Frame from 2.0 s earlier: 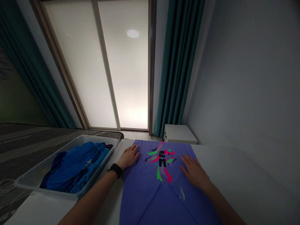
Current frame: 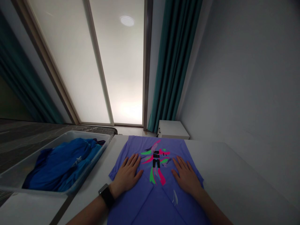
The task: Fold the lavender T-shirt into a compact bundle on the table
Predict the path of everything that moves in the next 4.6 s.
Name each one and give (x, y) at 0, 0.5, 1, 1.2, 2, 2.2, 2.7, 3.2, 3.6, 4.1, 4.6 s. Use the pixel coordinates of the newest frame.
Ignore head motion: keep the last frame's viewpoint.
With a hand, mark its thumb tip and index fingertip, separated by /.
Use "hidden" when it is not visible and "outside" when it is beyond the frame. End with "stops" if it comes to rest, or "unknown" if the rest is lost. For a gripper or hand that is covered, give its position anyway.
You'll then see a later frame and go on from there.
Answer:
lavender T-shirt: (157, 182) (157, 182) (157, 175) (157, 173) (157, 173) (157, 172) (156, 169) (156, 169) (157, 169) (157, 174) (157, 171)
left hand: (142, 170)/(142, 157) (140, 157)/(140, 148) (127, 139)/(129, 139) (127, 137)/(128, 138) (131, 136)/(131, 136) stops
right hand: (172, 170)/(173, 159) (172, 161)/(173, 152) (171, 156)/(172, 151) (172, 156)/(172, 150) (177, 150)/(176, 147) (185, 143)/(183, 142) (182, 140)/(184, 140) (186, 136)/(186, 135) (196, 149)/(194, 147) (197, 165)/(193, 161) (193, 149)/(190, 148)

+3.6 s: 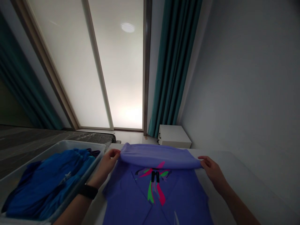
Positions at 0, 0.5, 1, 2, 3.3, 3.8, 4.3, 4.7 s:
lavender T-shirt: (156, 186) (157, 191) (156, 187) (156, 183) (156, 181) (156, 180) (156, 177) (156, 185)
left hand: (120, 153)/(120, 153) (115, 171)/(117, 167) (120, 152)/(123, 150) (125, 147)/(125, 149) (119, 138)/(120, 139) (125, 134)/(124, 134) (126, 132)/(124, 133) (122, 143)/(120, 144)
right hand: (200, 161)/(198, 159) (201, 180)/(197, 175) (196, 160)/(192, 159) (190, 154)/(190, 155) (195, 147)/(195, 145) (191, 142)/(190, 139) (191, 139)/(190, 137) (196, 150)/(195, 149)

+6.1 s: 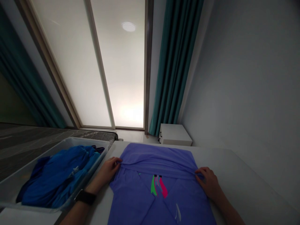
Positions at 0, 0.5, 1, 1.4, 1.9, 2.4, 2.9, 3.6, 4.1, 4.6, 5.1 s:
lavender T-shirt: (159, 184) (159, 185) (158, 185) (159, 179) (159, 173) (159, 172) (159, 172) (159, 173) (159, 173) (159, 175) (157, 174)
left hand: (120, 164)/(122, 163) (119, 161)/(119, 164) (121, 156)/(120, 154) (124, 146)/(125, 148) (128, 144)/(127, 147) (125, 143)/(125, 146) (125, 144)/(125, 146) (126, 144)/(126, 146) (126, 144)/(126, 146) (130, 143)/(129, 140) (173, 147)/(173, 148)
right hand: (196, 175)/(195, 173) (203, 176)/(201, 176) (204, 170)/(200, 170) (195, 155)/(194, 159) (189, 152)/(192, 158) (192, 152)/(194, 158) (192, 152)/(193, 157) (192, 152)/(192, 154) stops

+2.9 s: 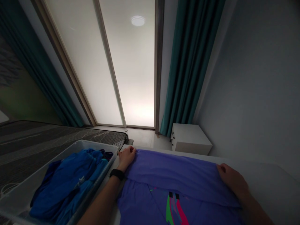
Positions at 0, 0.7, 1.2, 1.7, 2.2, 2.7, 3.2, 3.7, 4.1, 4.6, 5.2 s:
lavender T-shirt: (175, 191) (176, 192) (175, 193) (175, 194) (173, 192) (173, 188) (177, 195) (177, 195) (177, 195) (177, 195) (176, 202)
left hand: (134, 149)/(134, 152) (136, 149)/(136, 151) (136, 149)/(135, 152) (140, 149)/(139, 145) (193, 159)/(193, 159) (191, 155)/(191, 156) (184, 165)/(187, 156) (175, 185)/(174, 183) (174, 192)/(173, 192) (151, 187)/(152, 180) (127, 171)/(133, 172)
right hand: (217, 165)/(219, 172) (217, 164)/(218, 167) (218, 163)/(218, 168) (218, 164)/(218, 168) (217, 165)/(218, 168) (219, 164)/(218, 168) (207, 163)/(203, 157) (189, 171)/(188, 161) (189, 170)/(190, 159) (188, 177)/(183, 171) (236, 205)/(221, 191)

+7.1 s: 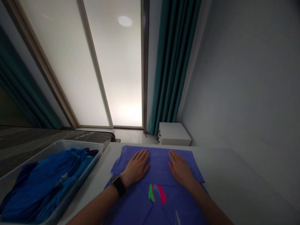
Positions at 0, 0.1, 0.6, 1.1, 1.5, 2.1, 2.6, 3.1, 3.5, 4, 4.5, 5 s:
left hand: (147, 166)/(149, 154) (150, 163)/(150, 152) (135, 154)/(134, 147) (145, 160)/(145, 149) (137, 157)/(136, 148) (135, 156)/(134, 148) (138, 158)/(137, 149) (131, 155)/(128, 147) (145, 161)/(145, 151) (147, 161)/(145, 151) (145, 160)/(144, 150) (126, 148)/(128, 144)
right hand: (170, 163)/(169, 153) (167, 159)/(167, 150) (179, 155)/(181, 149) (169, 159)/(172, 150) (174, 160)/(178, 153) (179, 156)/(182, 149) (156, 164)/(158, 154) (156, 164)/(159, 153) (153, 159)/(154, 150) (172, 157)/(173, 149) (181, 157)/(183, 149) (185, 152)/(183, 148)

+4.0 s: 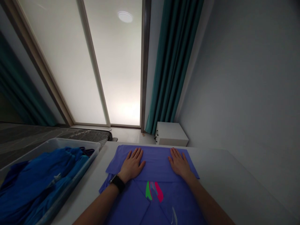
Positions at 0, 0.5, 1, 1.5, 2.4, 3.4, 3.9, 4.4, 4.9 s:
lavender T-shirt: (153, 185) (153, 185) (153, 185) (154, 179) (154, 183) outside outside outside outside
left hand: (144, 162)/(143, 151) (142, 160)/(142, 150) (123, 148)/(125, 144) (124, 145)/(124, 146) (119, 145)/(119, 146) (94, 214)/(98, 209) (96, 218)/(99, 215) outside/(91, 223) (91, 224)/(100, 207)
right hand: (170, 157)/(171, 149) (178, 157)/(180, 149) (182, 153)/(181, 148) (184, 150)/(183, 150) (189, 150)/(186, 150) (215, 217)/(209, 211) (213, 215)/(209, 210) (220, 223)/(217, 219) outside/(211, 212)

